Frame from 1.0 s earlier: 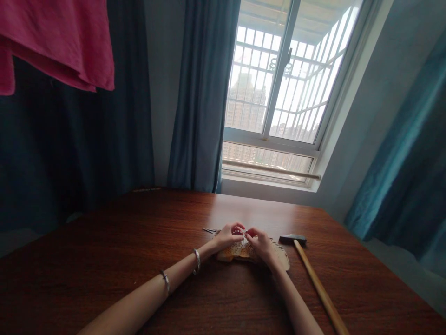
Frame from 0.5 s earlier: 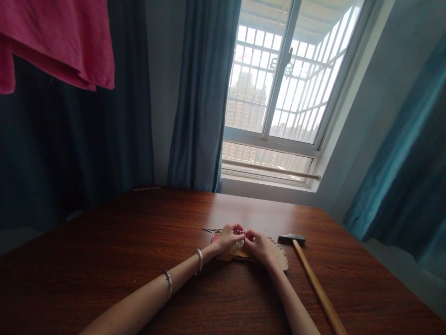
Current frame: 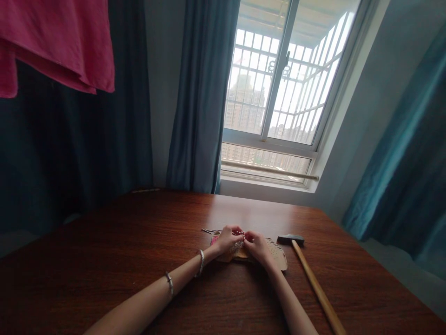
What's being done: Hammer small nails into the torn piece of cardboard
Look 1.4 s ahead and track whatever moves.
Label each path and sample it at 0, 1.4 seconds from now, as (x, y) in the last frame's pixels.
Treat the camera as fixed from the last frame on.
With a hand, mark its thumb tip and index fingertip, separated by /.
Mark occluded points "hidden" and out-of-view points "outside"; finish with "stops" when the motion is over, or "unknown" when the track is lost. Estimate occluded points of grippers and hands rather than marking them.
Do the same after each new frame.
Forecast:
wooden-handled hammer: (311, 275) (296, 266)
right hand: (245, 240)/(243, 240) (305, 292)/(308, 287)

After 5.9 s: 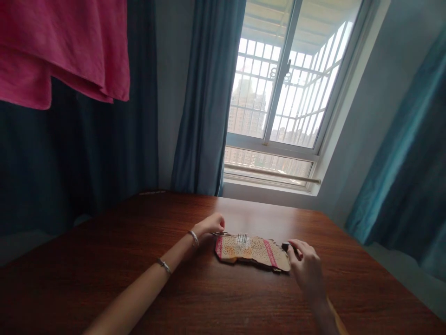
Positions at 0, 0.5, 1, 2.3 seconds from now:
small metal nail: hidden hidden (226, 228) (257, 226)
left hand: (223, 231)/(223, 232) (223, 232)/(224, 232) (223, 230)/(224, 229) (246, 224)/(246, 218)
right hand: (291, 247)/(288, 242) (263, 231)/(259, 229) (264, 234)/(259, 233) (256, 229)/(254, 232)

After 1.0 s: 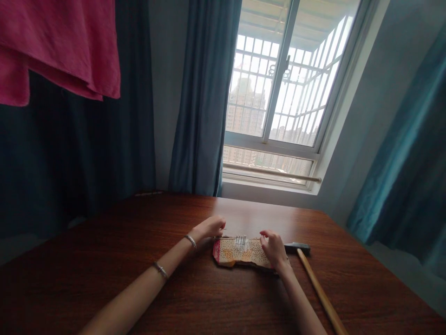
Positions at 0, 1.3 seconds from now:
small metal nail: (224, 230) (256, 229)
left hand: (221, 232)/(222, 232) (244, 226)/(245, 219)
right hand: (263, 237)/(259, 235) (255, 231)/(253, 235)

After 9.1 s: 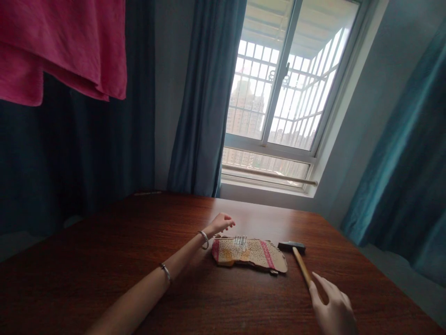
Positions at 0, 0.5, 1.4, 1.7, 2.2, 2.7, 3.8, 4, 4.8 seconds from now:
small metal nail: hidden hidden (216, 231) (222, 222) (239, 233) (252, 226) (249, 239) stops
left hand: (234, 224)/(234, 228) (212, 233)/(214, 232) (213, 235)/(214, 232) (223, 221)/(224, 217) (236, 236)/(236, 226) (241, 222)/(239, 222) (248, 239)/(246, 234) (249, 241)/(249, 237) (249, 240)/(249, 240)
right hand: (313, 287)/(314, 277) (266, 233)/(263, 231) (266, 238)/(263, 237) (264, 235)/(259, 230) (248, 238)/(241, 233) (255, 231)/(251, 230) (251, 241)/(248, 243) (250, 242)/(248, 242) (257, 243)/(255, 240)

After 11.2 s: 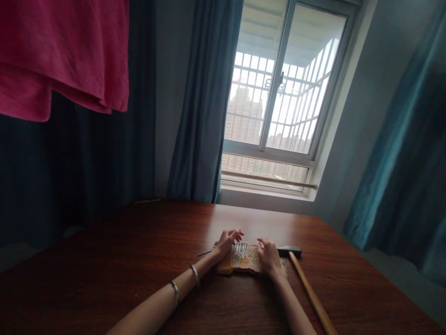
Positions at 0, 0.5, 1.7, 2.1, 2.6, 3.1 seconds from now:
small metal nail: (204, 253) (206, 252) hidden (232, 244) (232, 253) (236, 248)
left hand: (239, 230)/(243, 235) (206, 251)/(205, 248) unknown
right hand: (260, 243)/(257, 239) (259, 247)/(255, 245) (251, 245)/(245, 241) (242, 251)/(235, 242) (241, 252)/(233, 248) (242, 251)/(234, 246)

